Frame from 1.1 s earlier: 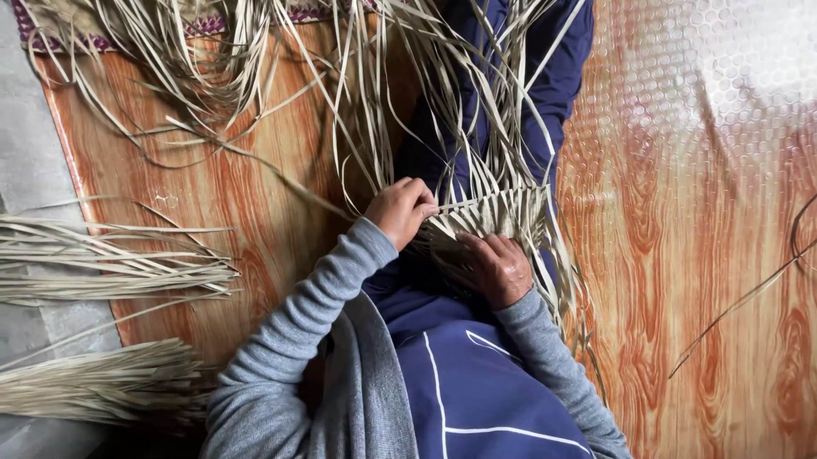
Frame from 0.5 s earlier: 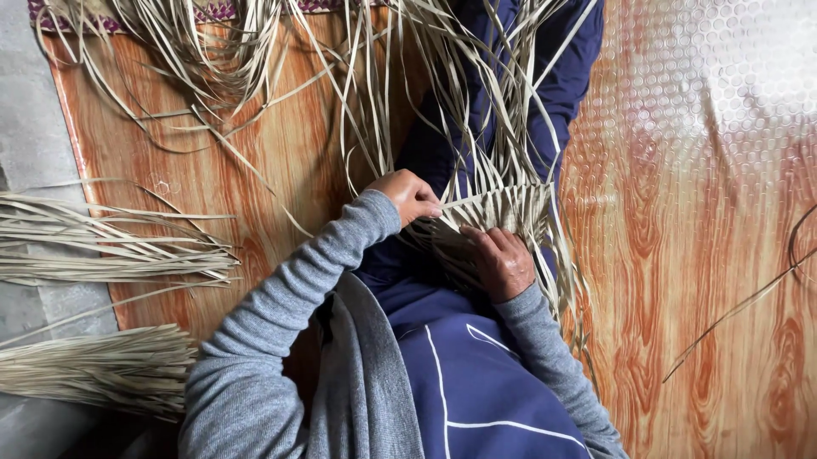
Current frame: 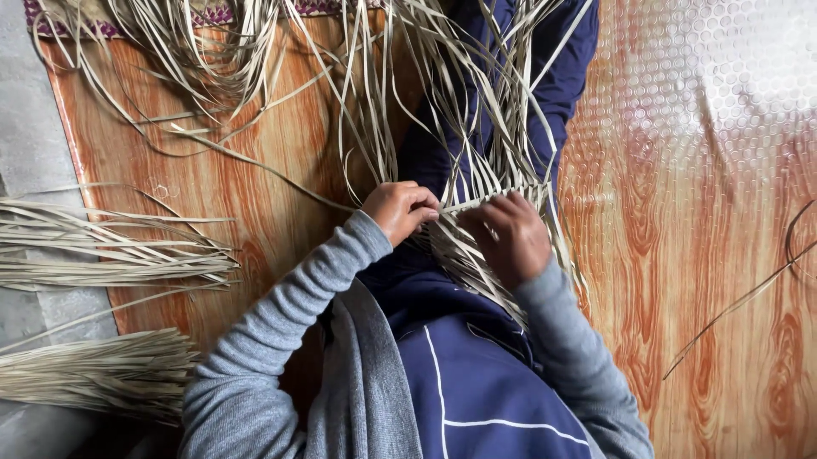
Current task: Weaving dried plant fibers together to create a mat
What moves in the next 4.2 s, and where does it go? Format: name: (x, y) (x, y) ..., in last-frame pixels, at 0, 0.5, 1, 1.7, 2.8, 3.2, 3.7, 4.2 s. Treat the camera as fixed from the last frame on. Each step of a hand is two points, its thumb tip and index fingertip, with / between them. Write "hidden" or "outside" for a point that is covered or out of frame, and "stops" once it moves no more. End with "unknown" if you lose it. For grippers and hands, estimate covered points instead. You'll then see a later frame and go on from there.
left hand: (435, 214)/(438, 209) (418, 206)/(424, 211) (429, 209)/(432, 212) (436, 207)/(435, 206) (441, 211)/(437, 212) (439, 213)/(442, 208) (443, 209)/(441, 211) (442, 217)/(440, 216)
right hand: (459, 220)/(465, 215) (449, 187)/(451, 186) (452, 218)/(462, 213) (443, 257)/(449, 256) (459, 192)/(457, 174) (455, 211)/(458, 199) (461, 237)/(454, 238) (451, 179)/(468, 183)

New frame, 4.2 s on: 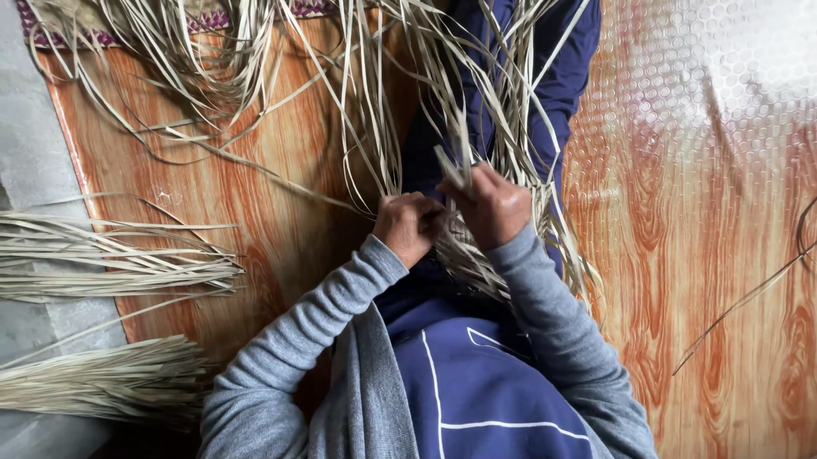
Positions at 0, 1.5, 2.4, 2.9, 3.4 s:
right hand: (447, 182)/(464, 186) (455, 247)/(457, 245) (473, 252)/(483, 246) (467, 214)/(468, 217) (462, 197)/(468, 195)

